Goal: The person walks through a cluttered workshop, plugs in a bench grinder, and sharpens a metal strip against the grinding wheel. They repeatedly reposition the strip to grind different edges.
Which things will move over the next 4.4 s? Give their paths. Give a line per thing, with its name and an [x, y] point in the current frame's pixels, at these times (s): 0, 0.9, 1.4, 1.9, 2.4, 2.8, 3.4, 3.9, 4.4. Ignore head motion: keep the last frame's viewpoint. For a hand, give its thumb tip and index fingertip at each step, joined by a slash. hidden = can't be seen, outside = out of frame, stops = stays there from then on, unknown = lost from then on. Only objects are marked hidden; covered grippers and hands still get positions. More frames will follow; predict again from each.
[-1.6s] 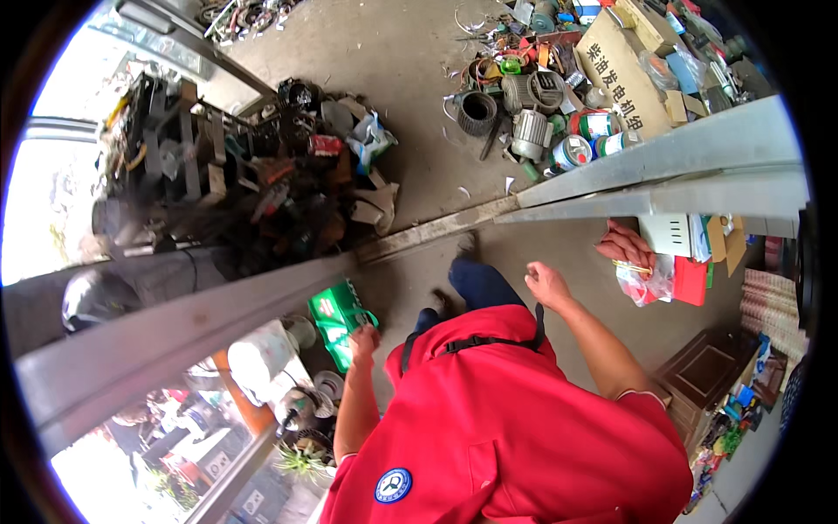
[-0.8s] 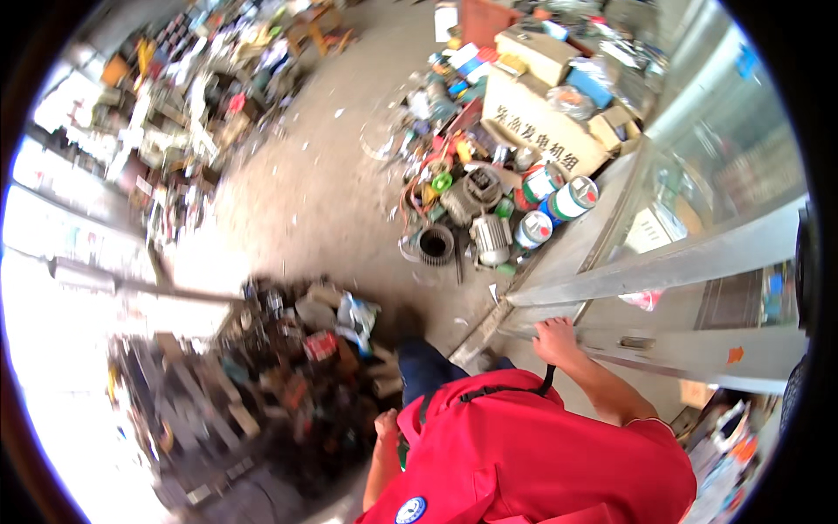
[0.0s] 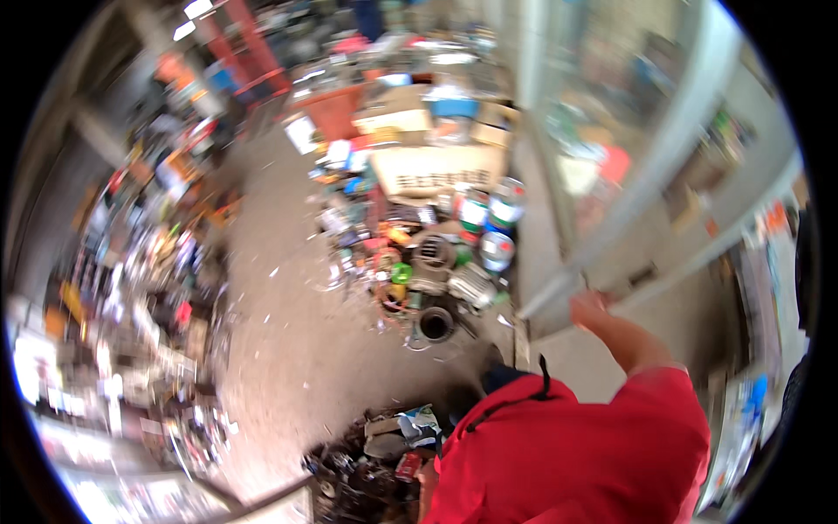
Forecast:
aluminium-framed glass sliding door: [674, 236] [657, 256] [651, 260] [669, 279] [659, 244] stops
left hand: [416, 446]/[419, 449] [412, 397]/[415, 397] [418, 466]/[422, 467] [417, 453]/[420, 452] [409, 462]/[414, 461] [374, 448]/[381, 446] [358, 437]/[366, 436] [272, 422]/[280, 422] [406, 358]/[406, 349]
right hand: [581, 315]/[582, 314] [580, 312]/[581, 303] [598, 319]/[596, 316] [605, 354]/[608, 348] [572, 365]/[579, 365] [442, 290]/[447, 288] [374, 283]/[379, 285] [299, 288]/[303, 289] [256, 328]/[258, 328]

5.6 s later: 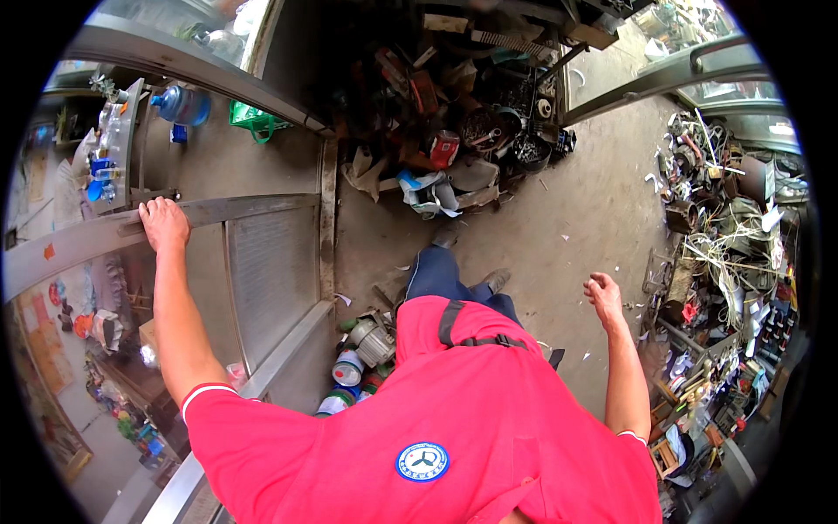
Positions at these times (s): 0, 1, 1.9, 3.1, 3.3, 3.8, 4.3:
left hand: [171, 212]/[166, 209] [221, 268]/[211, 260] [515, 228]/[506, 215] [640, 380]/[641, 373] [631, 402]/[632, 397] [584, 404]/[580, 405] [520, 397]/[513, 399]
right hand: [590, 287]/[591, 280] [495, 366]/[492, 366] [514, 389]/[507, 389] [564, 396]/[561, 389] [572, 403]/[568, 394] [594, 389]/[591, 383] [576, 381]/[569, 380]

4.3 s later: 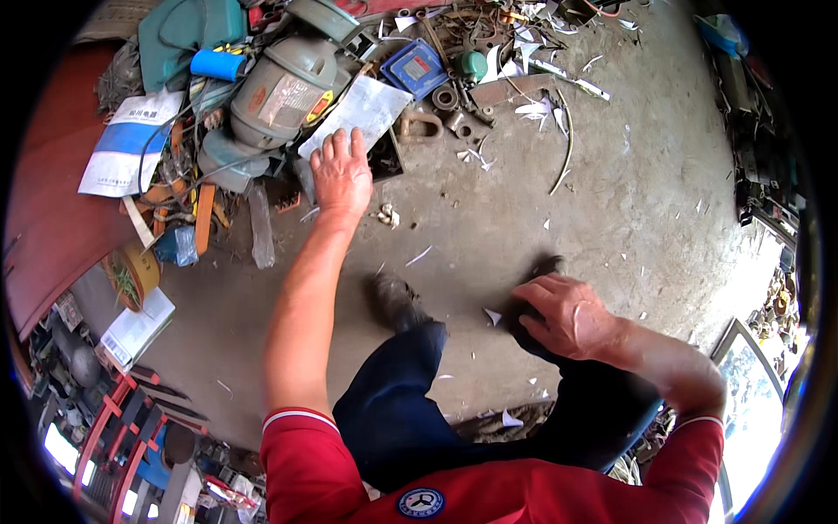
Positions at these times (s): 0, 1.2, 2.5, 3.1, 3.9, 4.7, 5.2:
white paper sheet: [360, 115] [389, 197] [235, 264] stops
small dark parts tray: [377, 157] [337, 212] [253, 252] stops
rusty U-shaped shackle: [419, 127] [419, 127] [436, 102] [524, 80] stops
pale yellow frayed strip: hidden [353, 87] [353, 87] [353, 87] [367, 87] [400, 66] [400, 66]
small knotted white rag: [386, 215] [386, 215] [386, 215] [397, 214] [282, 191] stops
left hand: [360, 159]/[354, 136] [369, 234]/[368, 234] [304, 204]/[295, 183] [407, 226]/[409, 208] [324, 198]/[309, 183] [355, 123]/[340, 120] [348, 163]/[331, 153]
right hand: [531, 320]/[524, 295] [522, 289]/[514, 268] [446, 131]/[418, 124] [446, 146]/[424, 129] [394, 123]/[376, 109] [546, 199]/[537, 187] [536, 214]/[528, 203]

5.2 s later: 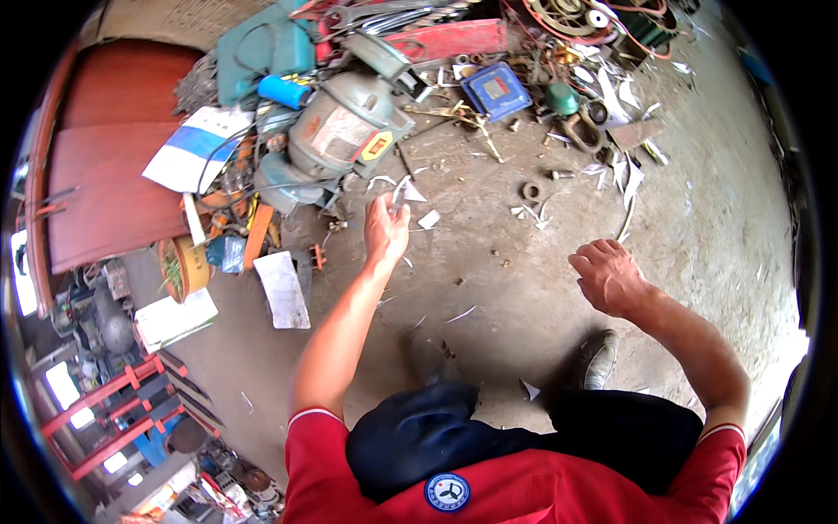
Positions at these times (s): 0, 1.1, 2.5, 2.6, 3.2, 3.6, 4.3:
grey bench grinder: [340, 127] [340, 127] [343, 130] [348, 128] [352, 119] [358, 127] [360, 127]
black power cord with plug: [397, 191] [498, 274] [426, 320] stops
T-handle wrench: [416, 135] [416, 135] [416, 135] [416, 135] [421, 136] [427, 137] [548, 190]
left hand: [401, 210]/[385, 197] [451, 294]/[449, 291] [296, 174]/[287, 172] [292, 177]/[275, 177] [381, 129]/[345, 83] [400, 123]/[362, 72] [385, 78]/[339, 42]
right hand: [586, 280]/[579, 266] [547, 248]/[535, 215] [402, 80]/[406, 51] [413, 150]/[407, 127] [419, 173]/[422, 169] [426, 175]/[429, 170] [587, 230]/[583, 224]

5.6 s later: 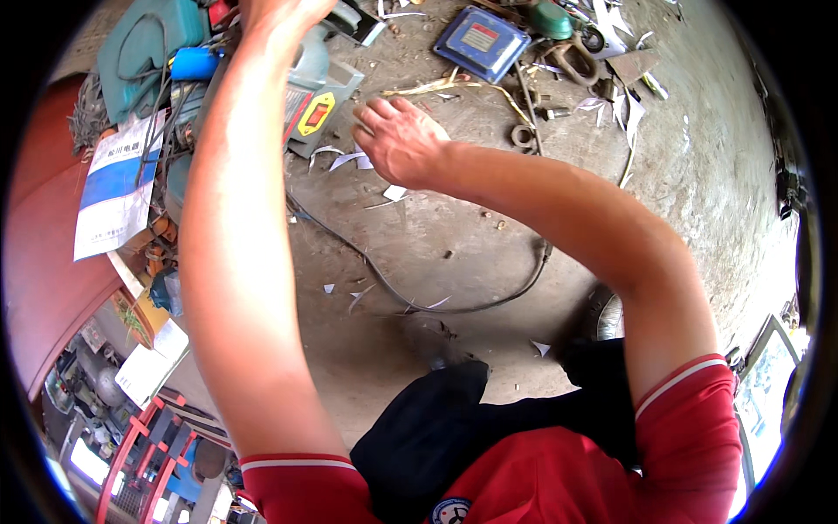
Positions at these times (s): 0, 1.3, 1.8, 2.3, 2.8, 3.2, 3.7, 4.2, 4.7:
black power cord with plug: [406, 303] [406, 303] [406, 303] [411, 301] [419, 311] [436, 303] [422, 271] [479, 267] [513, 514]
T-handle wrench: [530, 111] [530, 111] [523, 131] [570, 100] [583, 102] stops
left hand: outside outside [463, 228]/[467, 207] [469, 309]/[470, 299] [490, 299]/[486, 286] [342, 219]/[325, 196] [291, 210]/[266, 192] [479, 299]/[469, 275] [622, 516]/[668, 470]
right hand: [375, 147]/[366, 132] [530, 128]/[526, 122] [555, 199]/[550, 191] [623, 146]/[615, 136] [544, 256]/[539, 247] [551, 257]/[552, 255] [545, 243]/[545, 239] [517, 254]/[511, 243] [585, 437]/[564, 413]

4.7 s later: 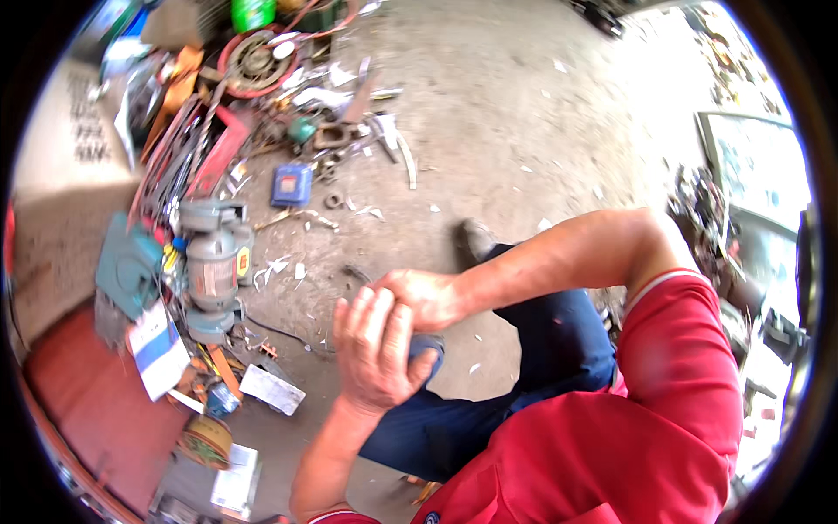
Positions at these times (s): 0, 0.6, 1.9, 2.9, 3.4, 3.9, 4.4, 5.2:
small thin metal strip: hidden hidden hidden [707, 70] [729, 136] [739, 200] [722, 224] [708, 220]
left hand: [435, 350]/[397, 304] [578, 343]/[558, 287] [610, 72]/[598, 78] [707, 85]/[699, 85] [741, 143]/[735, 143] [740, 206]/[732, 204] [726, 226]/[718, 222] [709, 223]/[704, 218]
right hand: [382, 318]/[370, 315] [731, 390]/[708, 348] [563, 405]/[554, 404] [684, 330]/[681, 329] [711, 292]/[699, 289] [674, 332]/[663, 330] [707, 369]/[699, 378] [649, 434]/[650, 439]

